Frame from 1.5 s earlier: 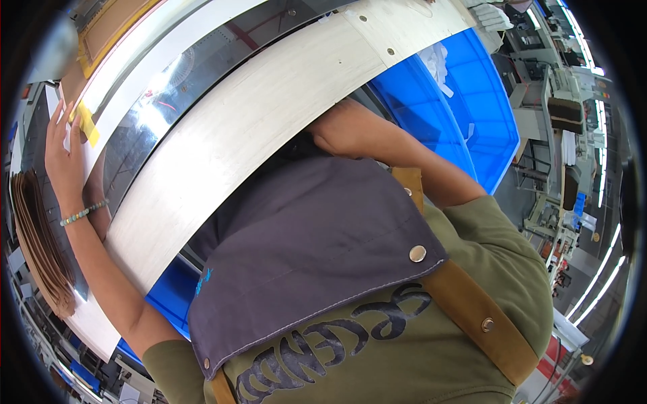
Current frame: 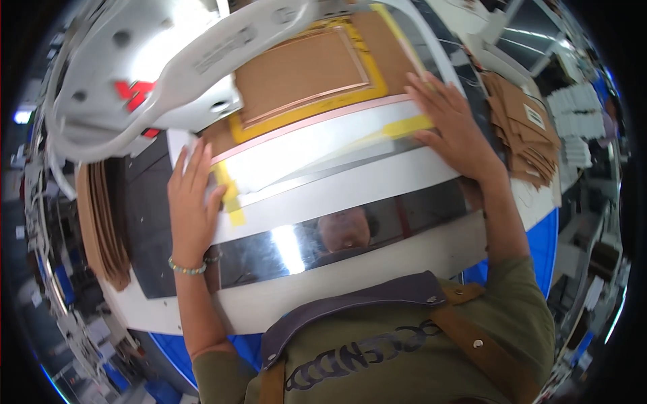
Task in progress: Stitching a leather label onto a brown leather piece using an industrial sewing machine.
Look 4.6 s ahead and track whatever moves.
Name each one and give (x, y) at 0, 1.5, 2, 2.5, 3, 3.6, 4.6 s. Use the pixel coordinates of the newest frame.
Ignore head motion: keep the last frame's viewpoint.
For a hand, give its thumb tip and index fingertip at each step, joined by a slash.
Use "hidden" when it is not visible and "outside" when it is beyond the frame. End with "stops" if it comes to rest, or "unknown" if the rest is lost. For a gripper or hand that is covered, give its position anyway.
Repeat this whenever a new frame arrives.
small brown leather piece with white label: (526, 113) hidden (514, 102) (355, 40) (280, 76) (289, 77) (290, 72)
left hand: (219, 186)/(209, 147) (195, 183)/(179, 150) (149, 193)/(140, 169) (168, 173)/(161, 150) (188, 141)/(187, 121) (226, 110)/(236, 82) (222, 103)/(223, 66)
right hand: (416, 133)/(412, 87) (514, 95)/(522, 61) (524, 104)/(526, 105) (374, 37)/(366, 28) (279, 71)/(273, 72) (277, 77)/(266, 78) (269, 108)/(244, 121)

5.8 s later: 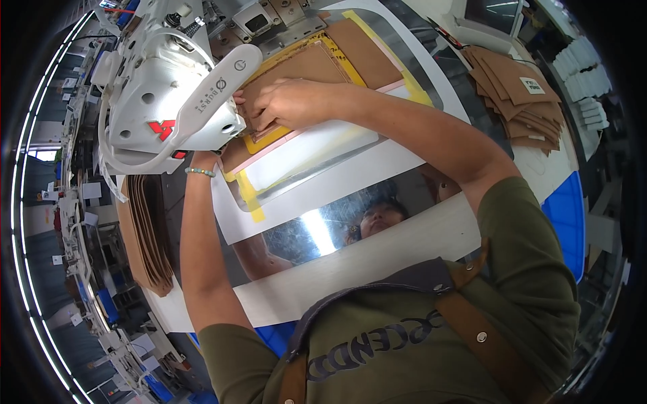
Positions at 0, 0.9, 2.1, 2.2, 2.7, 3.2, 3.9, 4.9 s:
small brown leather piece with white label: (295, 79) (315, 127) (318, 129) (318, 129) (314, 130) (308, 132) (270, 151) (251, 160)
left hand: (234, 108)/(238, 99) (223, 162)/(223, 152) (284, 168)/(283, 141) (286, 166)/(284, 139) (290, 162)/(285, 139) (309, 156)/(306, 133) (294, 156)/(292, 133) (274, 197)/(278, 172)
right hand: (275, 123)/(261, 132) (280, 134)/(269, 136) (367, 108)/(346, 97) (370, 109)/(348, 98) (365, 105)/(342, 94) (350, 111)/(334, 104) (312, 130)/(302, 123) (307, 144)/(284, 144)

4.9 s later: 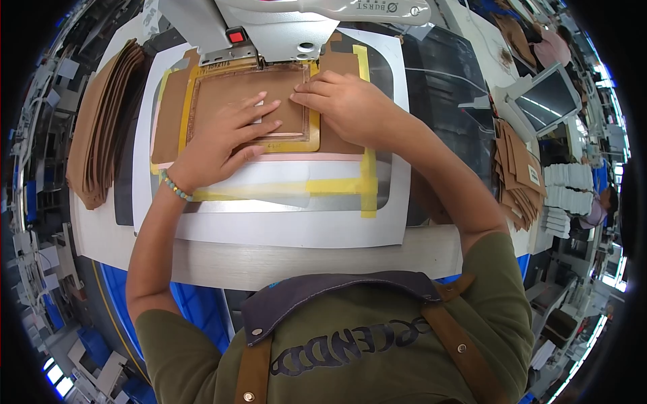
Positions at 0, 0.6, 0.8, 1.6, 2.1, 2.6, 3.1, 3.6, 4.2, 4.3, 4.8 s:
small brown leather piece with white label: (246, 99) (244, 97) (242, 93) (237, 68) (248, 61) (241, 63) (241, 63) (335, 54) (146, 104) (115, 113) (150, 297)
large brown leather panel: (253, 105) (253, 105) (253, 105) (253, 105) (253, 105) (253, 105) (308, 48) (342, 48) (110, 133) (78, 163) (142, 293)
left hand: (257, 146)/(276, 122) (267, 151)/(287, 125) (264, 142)/(284, 119) (265, 99)/(276, 82) (207, 76)/(217, 62) (168, 84)/(165, 66) (206, 69)/(211, 58) (233, 63)/(228, 60) (87, 143)/(87, 116) (53, 201)/(49, 173) (155, 336)/(141, 328)
right hand: (322, 110)/(299, 98) (347, 110)/(324, 94) (381, 98)/(365, 79) (385, 85)/(375, 73) (382, 87)/(371, 75) (399, 90)/(387, 77) (333, 140)/(324, 133) (333, 137)/(323, 127) (342, 129)/(335, 122) (346, 129)/(336, 122) (343, 130)/(331, 122)

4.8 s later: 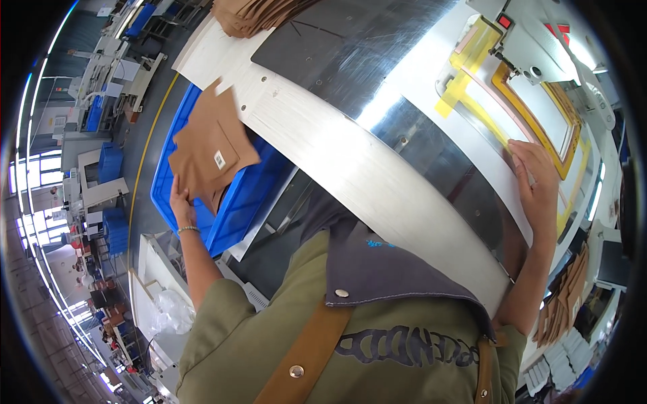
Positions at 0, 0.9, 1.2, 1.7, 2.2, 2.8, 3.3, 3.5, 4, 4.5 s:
left hand: (187, 189)/(179, 172) (329, 40)/(340, 28) (484, 118)/(494, 100) (478, 116)/(476, 103) (482, 110)/(478, 107) (470, 100)/(479, 77) (476, 113)/(485, 77) (475, 114)/(486, 76) (481, 112)/(486, 79) (472, 106)/(484, 76)
right hand: (518, 160)/(514, 148) (521, 156)/(521, 143) (512, 159)/(513, 144) (531, 148)/(531, 132) (503, 123)/(503, 116) (535, 101)/(531, 95) (526, 94)/(519, 86) (522, 101)/(515, 93) (532, 104)/(526, 97) (555, 149)/(553, 146)

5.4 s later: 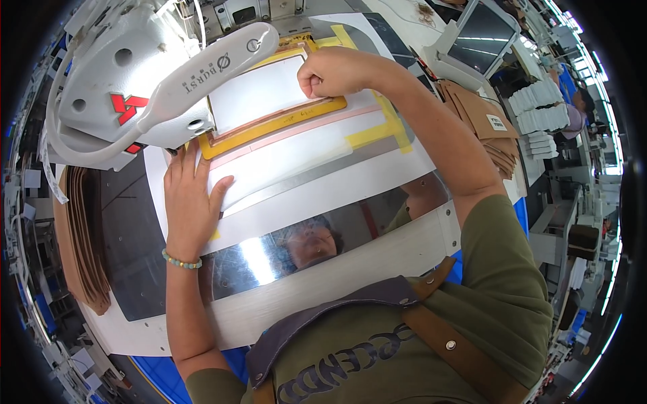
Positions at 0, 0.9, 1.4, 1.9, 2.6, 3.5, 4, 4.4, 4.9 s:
large brown leather panel: hidden (67, 244) (67, 244) (62, 226) (66, 241) (125, 200) (138, 205) (146, 201) (146, 200)
left hand: (225, 177)/(204, 146) (225, 175)/(204, 145) (225, 180)/(202, 149) (69, 225)/(69, 222) (76, 220)/(74, 216) (97, 236)/(85, 220) (110, 250)/(97, 237) (132, 280)/(126, 263) (130, 283)/(125, 267)
right hand: (320, 91)/(316, 95) (293, 73)/(288, 81) (235, 114)/(223, 114) (310, 86)/(296, 87) (305, 98)/(294, 99) (202, 200)/(197, 200) (226, 191)/(215, 191) (237, 191)/(226, 189) (232, 185)/(229, 184)

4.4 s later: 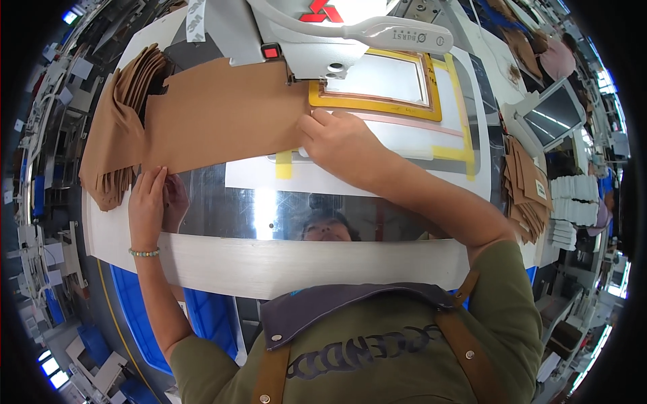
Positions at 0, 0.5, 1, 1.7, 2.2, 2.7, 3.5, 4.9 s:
large brown leather panel: (224, 115) (223, 114) (223, 114) (229, 112) (230, 109) (277, 98) (396, 82) (376, 79)
left hand: (159, 188)/(162, 169) (154, 191)/(157, 173) (154, 191)/(158, 172) (160, 177)/(159, 165) (157, 170)/(155, 163) (178, 149)/(180, 140) (268, 113)/(284, 99) (274, 139)/(278, 106)
right hand: (319, 147)/(311, 141) (316, 141)/(314, 138) (317, 136)/(322, 140) (321, 140)/(317, 136) (322, 135)/(322, 132) (363, 137)/(363, 135) (463, 132)/(462, 119) (448, 151)/(452, 123)

